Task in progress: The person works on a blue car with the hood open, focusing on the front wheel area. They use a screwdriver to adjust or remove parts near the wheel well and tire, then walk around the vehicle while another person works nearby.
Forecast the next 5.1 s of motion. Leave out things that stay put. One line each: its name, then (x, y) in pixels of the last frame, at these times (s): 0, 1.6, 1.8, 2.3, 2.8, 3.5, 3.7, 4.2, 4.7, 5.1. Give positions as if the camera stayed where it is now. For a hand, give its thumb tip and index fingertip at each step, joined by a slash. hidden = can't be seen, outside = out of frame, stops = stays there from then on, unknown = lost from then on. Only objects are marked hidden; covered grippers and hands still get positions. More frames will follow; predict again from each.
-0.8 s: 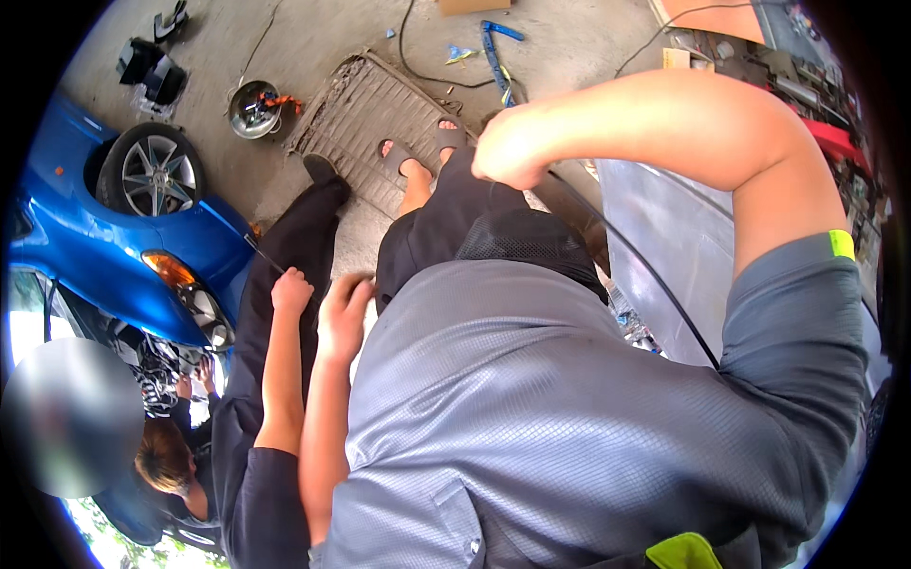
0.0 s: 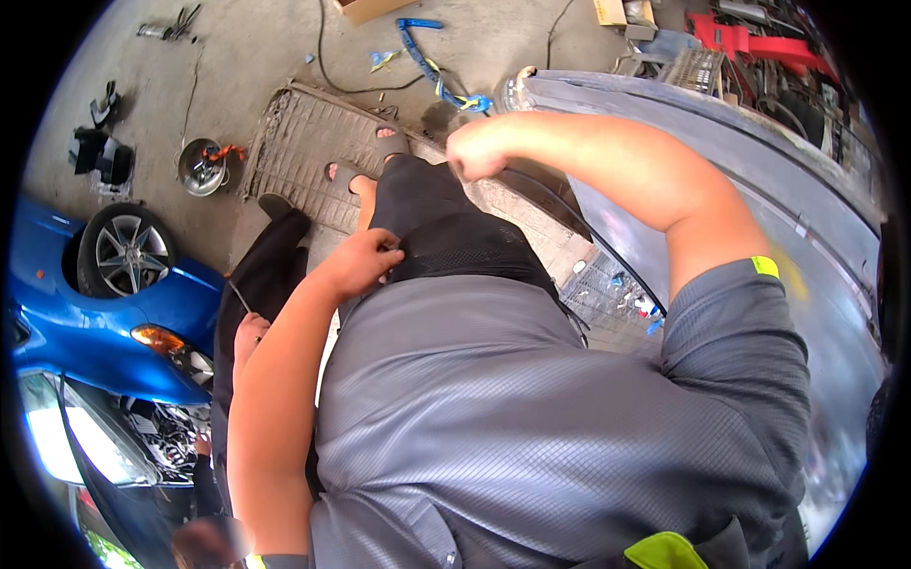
left hand: (399, 259)/(398, 251) (390, 298)/(380, 288) (362, 279)/(348, 273) (404, 267)/(399, 243) (379, 278)/(377, 252) (358, 272)/(354, 249) (376, 285)/(378, 250) (383, 302)/(389, 297) (374, 316)/(376, 311) (376, 327)/(382, 318)
right hand: (488, 176)/(479, 180) (504, 292)/(507, 257) (473, 271)/(477, 246) (481, 251)/(465, 234) (474, 249)/(461, 236) (350, 232)/(345, 221) (408, 244)/(396, 217) (472, 259)/(463, 235) (457, 242)/(466, 231) (461, 257)/(459, 248)

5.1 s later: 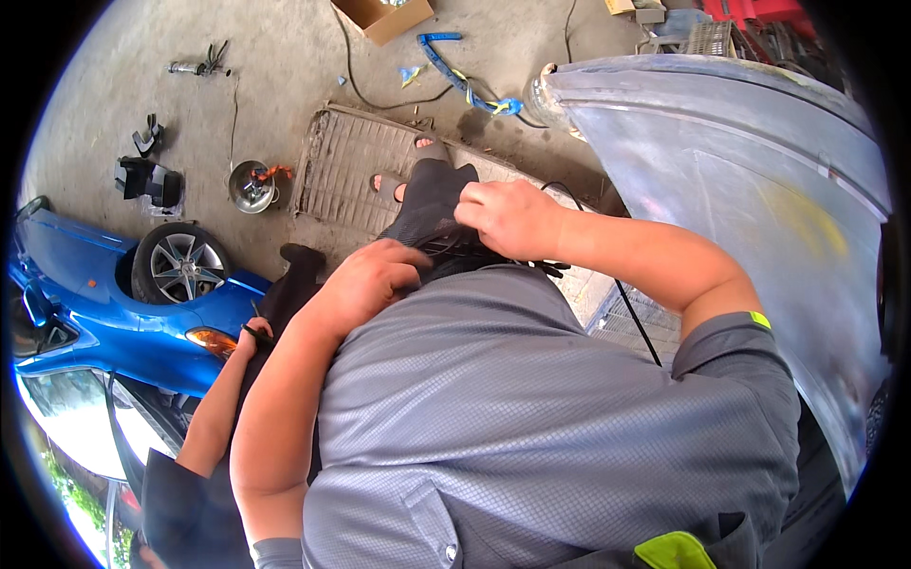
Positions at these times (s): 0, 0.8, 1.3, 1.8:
left hand: (405, 296)/(411, 287) (420, 296)/(432, 277) (426, 284)/(435, 272) (424, 282)/(440, 269)
right hand: (485, 231)/(481, 222) (481, 255)/(480, 212) (469, 217)/(491, 202) (466, 215)/(482, 196)

